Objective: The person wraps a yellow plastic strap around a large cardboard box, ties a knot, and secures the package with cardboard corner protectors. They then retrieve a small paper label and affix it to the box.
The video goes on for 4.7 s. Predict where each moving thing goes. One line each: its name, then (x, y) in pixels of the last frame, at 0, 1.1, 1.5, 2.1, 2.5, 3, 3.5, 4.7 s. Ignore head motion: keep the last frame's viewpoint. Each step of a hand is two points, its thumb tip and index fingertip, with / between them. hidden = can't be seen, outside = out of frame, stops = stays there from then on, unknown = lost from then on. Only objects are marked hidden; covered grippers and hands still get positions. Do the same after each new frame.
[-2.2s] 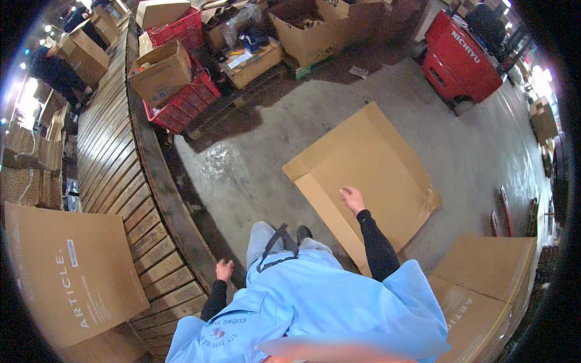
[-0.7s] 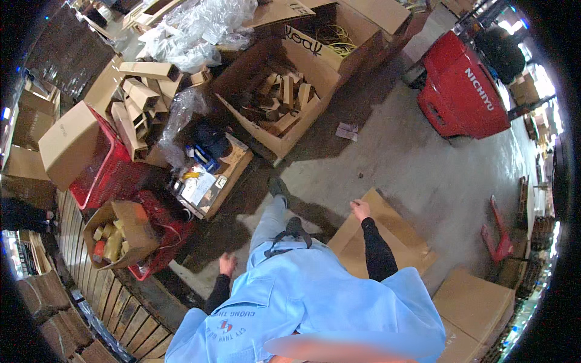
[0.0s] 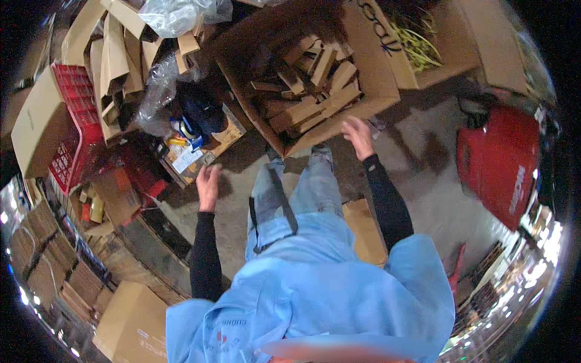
short cardboard corner protector: hidden hidden hidden (299, 62) (299, 62) (293, 62) (296, 70) (464, 266)
short cardboard corner protector: hidden (309, 130) (276, 125) (291, 146) (294, 142) (291, 144) (285, 141) (454, 216)
long cardboard corner protector: hidden (287, 102) (282, 104) (276, 123) (280, 123) (276, 126) (270, 126) (454, 221)
left hand: (216, 167)/(217, 167) (290, 105)/(299, 104) (275, 116)/(282, 115) (293, 134)/(287, 138) (293, 130)/(288, 133) (293, 135)/(285, 138) (293, 136)/(281, 135) (460, 224)/(448, 217)
right hand: (343, 124)/(345, 119) (329, 125)/(321, 127) (305, 152)/(298, 155) (307, 76)/(321, 69) (325, 81)/(329, 79) (287, 70)/(298, 53) (286, 71)/(295, 67) (451, 251)/(462, 252)

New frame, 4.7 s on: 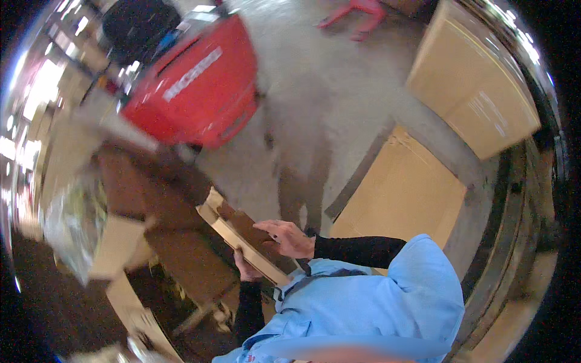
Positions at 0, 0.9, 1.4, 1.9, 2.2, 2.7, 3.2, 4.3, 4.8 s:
short cardboard corner protector: (254, 234) (380, 89) (408, 41) (431, 28) (452, 32) (473, 41) (471, 23) (448, 1) (442, 5)
short cardboard corner protector: (238, 247) (317, 75) (345, 40) (415, 10) (448, 6) (471, 24) stops
long cardboard corner protector: (243, 238) (321, 81) (346, 47) (415, 17) (450, 12) (473, 30) stops
brown cardboard corner protector: hidden hidden hidden hidden (437, 25) (467, 37) (460, 17) stops
left hand: (233, 250)/(249, 234) (316, 62)/(327, 71) (347, 29)/(353, 39) (415, 4)/(418, 11) (452, 4)/(456, 8) (476, 20)/(474, 24) (470, 22)/(472, 21) (441, 26)/(438, 27) (439, 24)/(436, 25)
right hand: (263, 244)/(253, 225) (383, 100)/(367, 97) (413, 46)/(402, 49) (435, 35)/(423, 37) (455, 38)/(446, 39) (477, 50)/(467, 47) (481, 36)/(466, 30) (450, 7)/(453, 4) (444, 9)/(445, 6)

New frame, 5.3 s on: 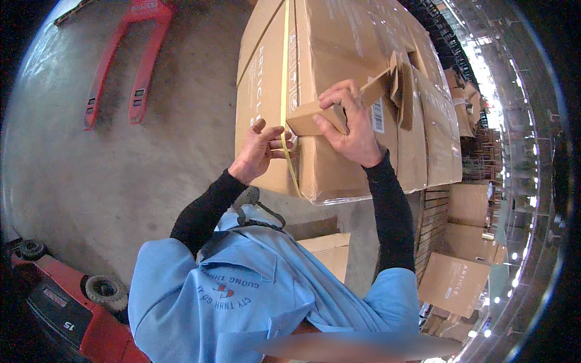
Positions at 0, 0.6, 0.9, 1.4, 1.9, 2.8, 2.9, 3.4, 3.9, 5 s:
short cardboard corner protector: (313, 119) (303, 127) (298, 167) (306, 178) (313, 194) (325, 200) (325, 200) (325, 200) hidden hidden
short cardboard corner protector: (396, 80) (396, 80) (396, 80) (396, 80) (396, 80) (396, 80) (396, 80) (366, 69) outside outside
long cardboard corner protector: (406, 95) (406, 95) (406, 95) (406, 95) (406, 95) (406, 95) (406, 95) (400, 92) (385, 50) outside
brown cardboard corner protector: (375, 87) (375, 87) (375, 87) (375, 87) (375, 87) (375, 87) (375, 87) (365, 69) outside outside
left hand: (281, 128)/(275, 123) (283, 124)/(284, 131) (280, 141)/(286, 148) (273, 155)/(279, 162) (292, 194)/(290, 202) (318, 193)/(315, 147) (328, 162)/(329, 124) (343, 75)/(342, 68) outside outside
right hand: (319, 120)/(324, 106) (305, 126)/(311, 113) (306, 165)/(311, 151) (313, 187)/(315, 175) (323, 199)/(320, 195) (401, 131)/(423, 116) (397, 109)/(415, 101) (390, 116)/(395, 118) (395, 76)/(400, 70) (382, 4)/(390, 7)

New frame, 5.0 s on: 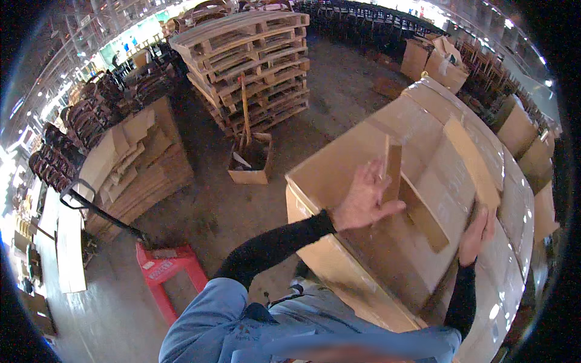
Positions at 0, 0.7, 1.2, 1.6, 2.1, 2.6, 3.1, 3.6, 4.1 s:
short cardboard corner protector: (391, 170) (377, 127) (349, 154) (344, 154) (349, 154) (362, 174) (319, 194) (313, 198) (296, 197)
long cardboard corner protector: (472, 163) hidden hidden (392, 200) stops
left hand: (398, 208)/(391, 171) (359, 141)/(363, 114) (345, 169)/(346, 171) (342, 172)/(344, 171) (339, 166)/(341, 168) (337, 173)/(344, 183) (323, 174)/(323, 177) (295, 191)/(296, 200) (293, 199)/(301, 187)
right hand: (476, 214)/(480, 202) (347, 139)/(380, 94) (356, 139)/(402, 131) (344, 149)/(369, 141) (342, 145)/(351, 134) (357, 152)/(370, 145) (293, 190)/(296, 179) (302, 190)/(303, 173) (290, 190)/(291, 177)

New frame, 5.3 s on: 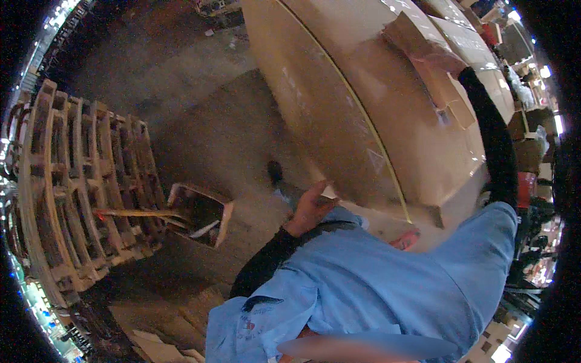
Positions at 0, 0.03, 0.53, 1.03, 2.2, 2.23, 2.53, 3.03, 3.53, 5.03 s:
long cardboard corner protector: (419, 59) (418, 56) (360, 9) outside outside outside outside outside outside outside
brown cardboard corner protector: (457, 107) (457, 107) (384, 50) hidden outside stops
left hand: (335, 202)/(330, 181) (331, 199)/(326, 178) (228, 139)/(220, 132) (204, 97)/(201, 99) outside outside outside outside outside outside
right hand: (413, 59)/(414, 51) (410, 55)/(410, 49) (360, 10)/outside outside unknown

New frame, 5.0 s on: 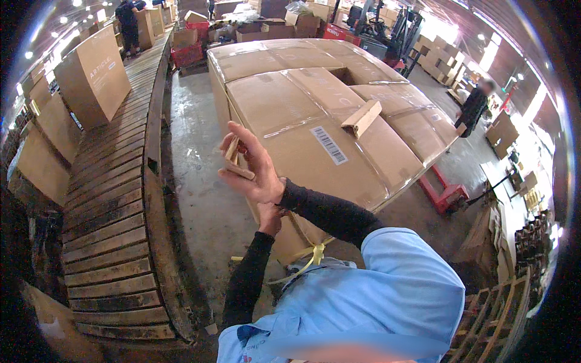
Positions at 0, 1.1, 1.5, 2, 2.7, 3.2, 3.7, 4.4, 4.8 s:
long cardboard corner protector: (238, 159) (262, 155) (275, 181) (294, 196) (311, 223) (311, 217) (303, 234) (316, 233) (308, 234)
left hand: (285, 193)/(279, 186) (251, 187)/(254, 183) (257, 191)/(253, 190) (279, 201)/(288, 200) (277, 222)/(285, 222) (281, 243)/(288, 241) (289, 258)/(281, 252) (298, 215)/(296, 208) (283, 214)/(286, 211)
right hand: (225, 174)/(231, 122) (259, 165)/(254, 145) (272, 186)/(270, 170) (288, 200)/(284, 182) (325, 244)/(318, 237) (334, 232)/(321, 221) (334, 237)/(320, 231) (338, 238)/(323, 232) (329, 190)/(326, 147)

